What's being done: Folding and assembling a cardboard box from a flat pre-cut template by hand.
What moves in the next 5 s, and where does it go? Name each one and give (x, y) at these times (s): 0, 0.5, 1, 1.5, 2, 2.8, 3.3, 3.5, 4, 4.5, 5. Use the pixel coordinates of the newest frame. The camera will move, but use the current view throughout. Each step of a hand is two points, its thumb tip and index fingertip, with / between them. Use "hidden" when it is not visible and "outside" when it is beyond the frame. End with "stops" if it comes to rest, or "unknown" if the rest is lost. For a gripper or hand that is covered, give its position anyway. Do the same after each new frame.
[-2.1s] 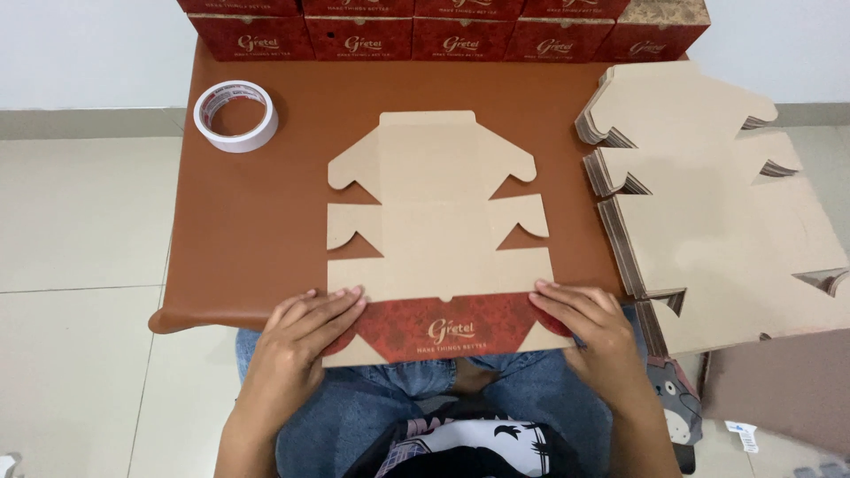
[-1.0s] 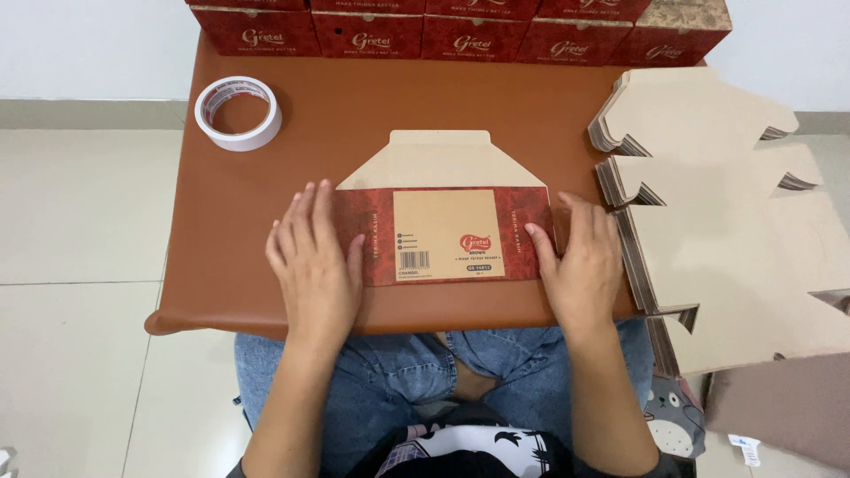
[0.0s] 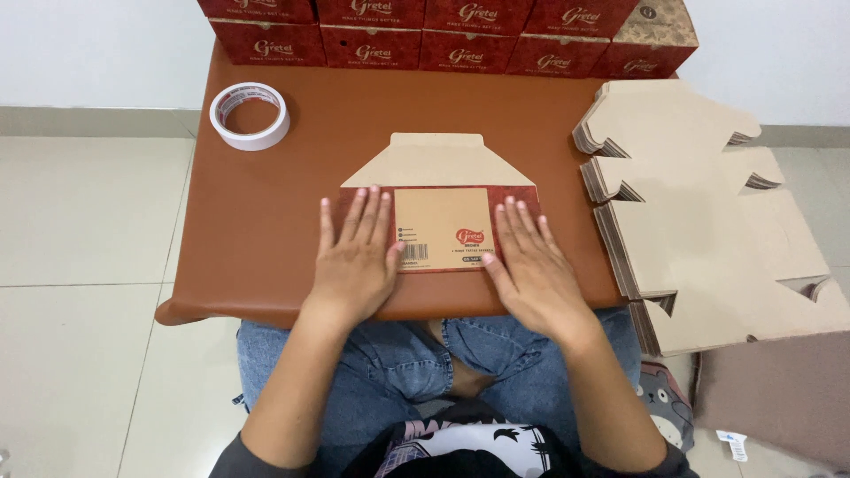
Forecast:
red and brown cardboard box template: (441, 212) (443, 210) (452, 206) (447, 249) (438, 240) (431, 222) (432, 225) (431, 223) (434, 229) (439, 227) (440, 225)
left hand: (401, 245)/(387, 197) (414, 208)/(367, 152) (379, 194)/(372, 166) (340, 278)/(376, 260) (374, 251)/(358, 245) (428, 240)/(425, 193) (386, 215)/(363, 175) (398, 199)/(380, 148) (402, 201)/(399, 171) (403, 205)/(389, 166) (399, 205)/(390, 165)
right hand: (486, 257)/(500, 210) (490, 209)/(493, 170) (507, 207)/(525, 140) (534, 261)/(492, 239) (508, 238)/(503, 223) (428, 235)/(431, 196) (488, 222)/(500, 180) (475, 206)/(474, 160) (467, 201)/(450, 169) (412, 209)/(399, 162) (476, 212)/(503, 170)

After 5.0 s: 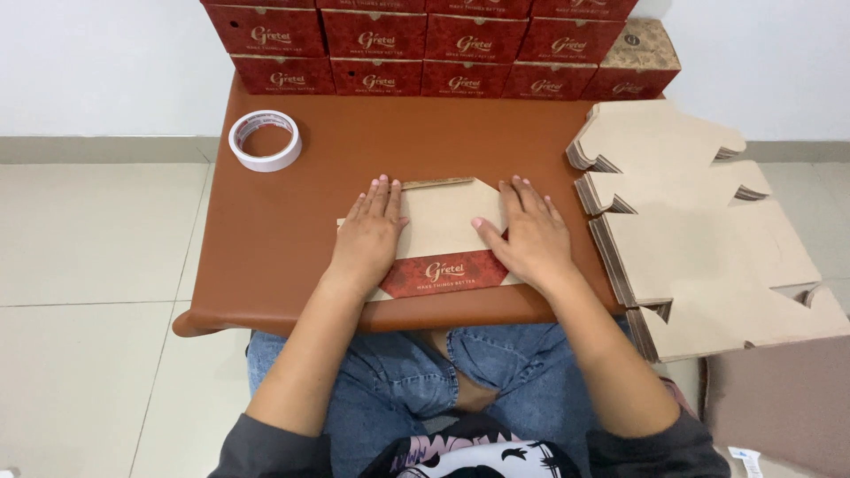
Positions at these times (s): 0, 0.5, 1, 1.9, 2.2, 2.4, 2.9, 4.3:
red and brown cardboard box template: (445, 239) (440, 235) (441, 236) (447, 233) (448, 234) (450, 234) (449, 234) (454, 255)
left hand: (405, 221)/(396, 183) (430, 230)/(421, 193) (439, 235)/(421, 191) (414, 234)/(349, 194) (403, 236)/(386, 186) (437, 260)/(421, 216) (449, 255)/(412, 199) (413, 243)/(415, 228)
right hand: (479, 225)/(503, 185) (480, 232)/(470, 188) (449, 236)/(461, 197) (466, 290)/(472, 239) (466, 289)/(472, 235) (465, 289)/(474, 235) (468, 287)/(479, 234) (520, 229)/(531, 192)

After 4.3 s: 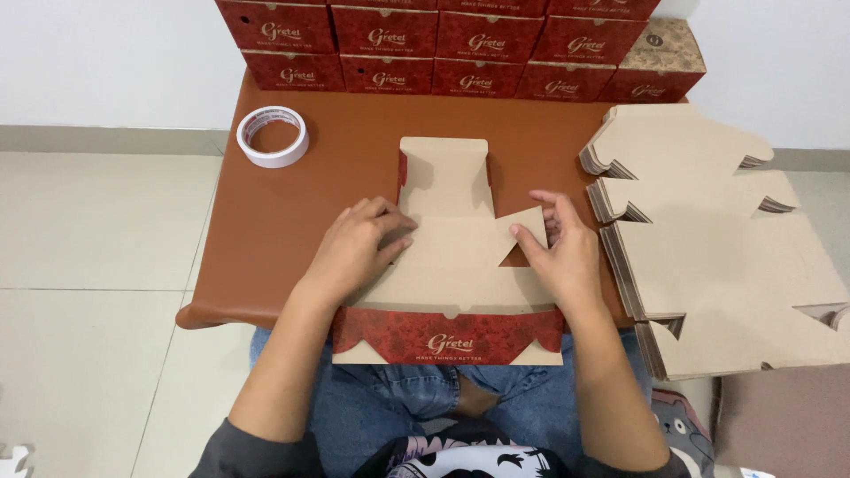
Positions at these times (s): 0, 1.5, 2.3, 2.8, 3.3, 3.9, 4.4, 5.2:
red and brown cardboard box template: (446, 259) (446, 262) (453, 249) (455, 229) (454, 240) (446, 238) stops
left hand: (405, 245)/(408, 229) (393, 266)/(356, 225) (431, 264)/(421, 209) (434, 239)/(420, 186) (400, 307)/(396, 275) (435, 319)/(432, 254) (457, 316)/(468, 260) (415, 306)/(351, 255)
right hand: (515, 234)/(529, 196) (507, 295)/(484, 269) (493, 264)/(480, 233) (504, 242)/(491, 217) (524, 300)/(547, 255) (491, 316)/(499, 264) (472, 259)/(479, 223) (480, 340)/(481, 287)

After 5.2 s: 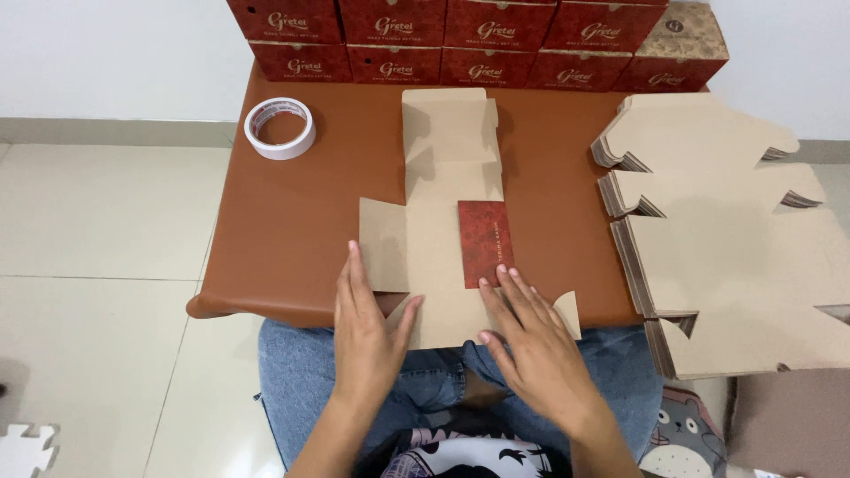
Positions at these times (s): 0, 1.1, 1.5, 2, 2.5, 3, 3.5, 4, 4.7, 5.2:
left hand: (417, 299)/(351, 246) (444, 287)/(426, 205) (389, 276)/(393, 250) (388, 368)/(399, 283) (399, 332)/(428, 280) (397, 326)/(426, 279) (384, 324)/(317, 273) (446, 358)/(431, 300) (441, 338)/(386, 261) (368, 299)/(338, 246)
right hand: (482, 335)/(484, 281) (482, 300)/(499, 245) (532, 269)/(547, 229) (513, 354)/(520, 278) (542, 347)/(584, 286) (463, 350)/(491, 290) (489, 328)/(487, 286) (485, 331)/(483, 286) (489, 335)/(513, 271) (571, 285)/(585, 251)

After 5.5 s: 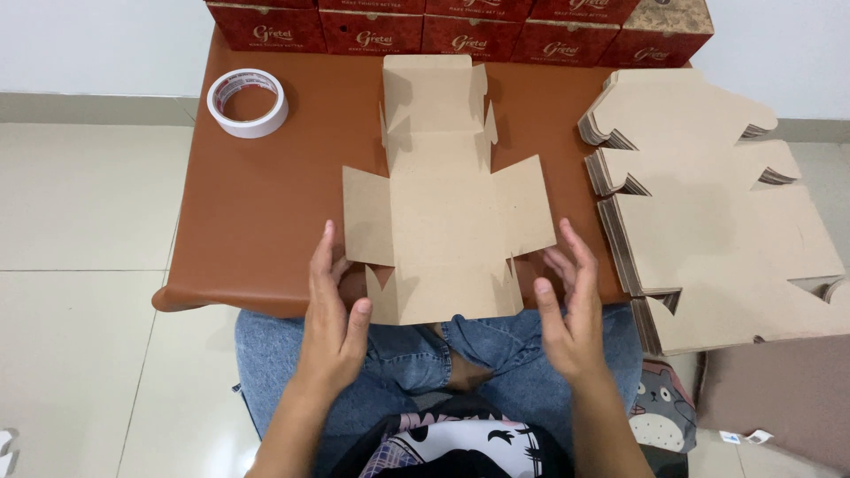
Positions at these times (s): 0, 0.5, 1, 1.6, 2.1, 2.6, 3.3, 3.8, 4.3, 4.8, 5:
red and brown cardboard box template: (442, 198) (442, 197) (443, 198) (440, 198) (438, 199) (436, 200) (437, 194) (438, 216) (431, 219) stops
left hand: (362, 294)/(331, 233) (348, 216)/(353, 196) (391, 139)/(377, 129) (396, 147)/(389, 111) (398, 148)/(393, 110) (399, 147)/(403, 121) (390, 141)/(391, 96) (385, 145)/(400, 136) (400, 163)/(403, 130) (400, 167)/(396, 130) (383, 151)/(395, 137)
right hand: (542, 276)/(563, 229) (561, 208)/(557, 177) (495, 143)/(500, 122) (479, 138)/(472, 122) (483, 128)/(478, 111) (464, 113)/(460, 97) (480, 120)/(477, 102) (498, 136)/(471, 128) (446, 183)/(461, 141) (419, 177)/(425, 135) (472, 177)/(466, 141)

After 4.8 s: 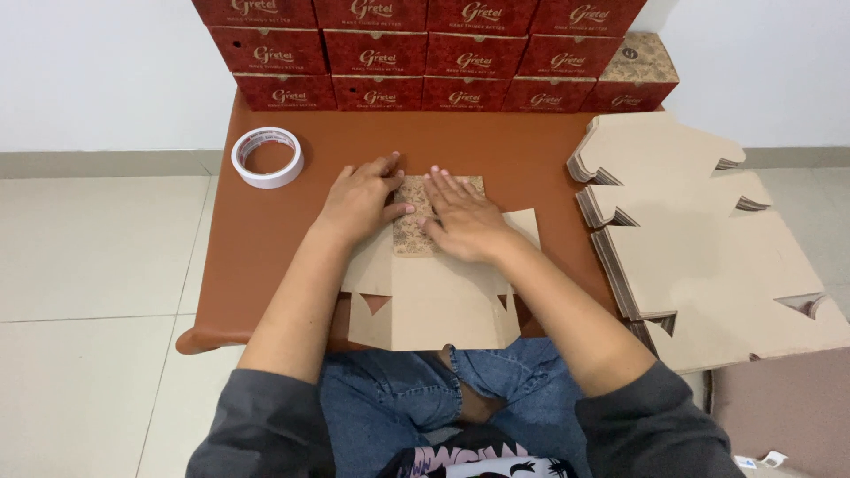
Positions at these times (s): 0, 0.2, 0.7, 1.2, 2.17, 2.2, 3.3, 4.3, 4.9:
red and brown cardboard box template: (438, 259) (440, 259) (443, 235) (451, 228) (452, 248) (454, 252) (440, 238) (427, 227) (425, 240)
left hand: (407, 210)/(402, 176) (391, 196)/(401, 183) (393, 172)/(394, 169) (388, 178)/(386, 161) (415, 372)/(432, 355) (426, 376)/(442, 358) (446, 287)/(445, 284) (447, 290)/(448, 293) (417, 269)/(424, 264)
right hand: (425, 219)/(428, 179) (475, 217)/(467, 183) (484, 171)/(485, 166) (501, 150)/(508, 135) (567, 313)/(556, 282) (570, 315)/(558, 277) (517, 310)/(514, 311) (505, 293)/(493, 282) (505, 307)/(483, 301)

